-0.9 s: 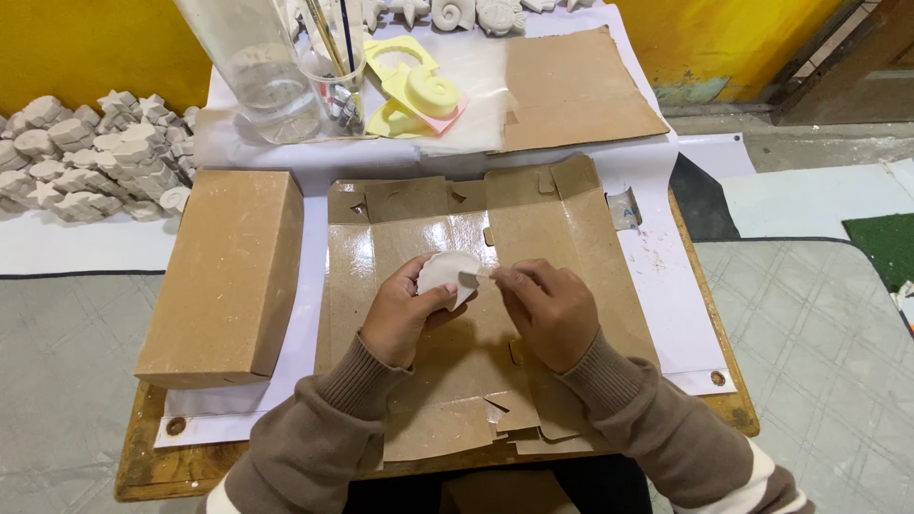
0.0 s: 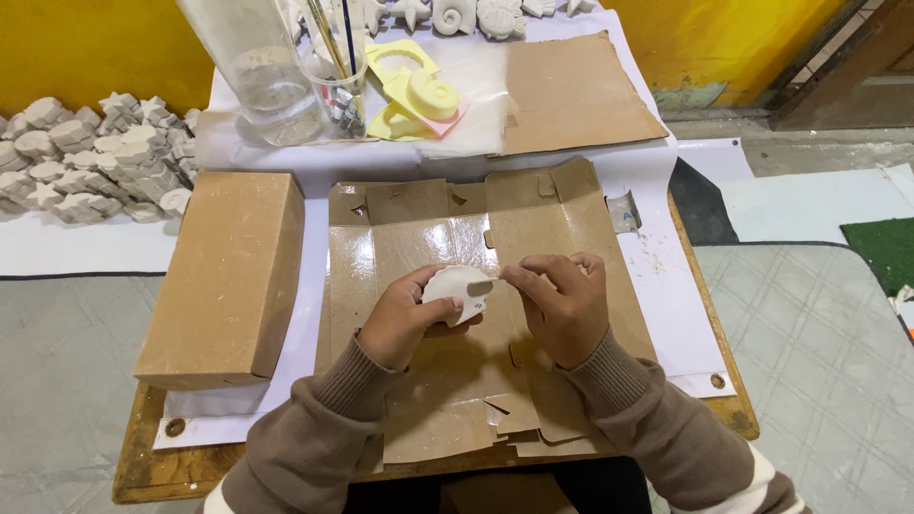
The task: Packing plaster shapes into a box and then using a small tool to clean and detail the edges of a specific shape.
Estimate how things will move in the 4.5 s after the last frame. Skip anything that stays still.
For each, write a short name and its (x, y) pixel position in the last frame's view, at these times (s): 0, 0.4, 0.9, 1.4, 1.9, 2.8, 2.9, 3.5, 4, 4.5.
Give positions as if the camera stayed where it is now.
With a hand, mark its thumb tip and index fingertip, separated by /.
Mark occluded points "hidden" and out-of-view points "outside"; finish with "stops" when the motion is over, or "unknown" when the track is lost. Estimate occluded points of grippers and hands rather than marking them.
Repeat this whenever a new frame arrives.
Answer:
white plaster shell shape: (458, 293) (466, 303) (471, 305) (466, 301) (467, 302) (462, 293) (461, 287) (441, 279) (439, 280) (446, 284)
small flat wooden stick tool: (494, 277) (492, 277) (494, 280) (493, 284) (494, 286) (506, 275) (511, 266) (494, 268) (489, 271) (482, 274)
left hand: (466, 303)/(463, 269) (475, 316)/(476, 279) (475, 320)/(474, 282) (475, 317)/(473, 278) (475, 317)/(471, 278) (468, 305)/(457, 273) (466, 298)/(455, 271) (452, 272)/(444, 265) (449, 271)/(440, 263) (456, 287)/(447, 269)
right hand: (518, 271)/(504, 271) (517, 271)/(503, 270) (525, 270)/(504, 272) (533, 270)/(506, 276) (533, 271)/(505, 279) (531, 267)/(519, 270) (533, 266)/(523, 266) (515, 277)/(509, 269) (510, 279)/(503, 271) (505, 280)/(497, 273)

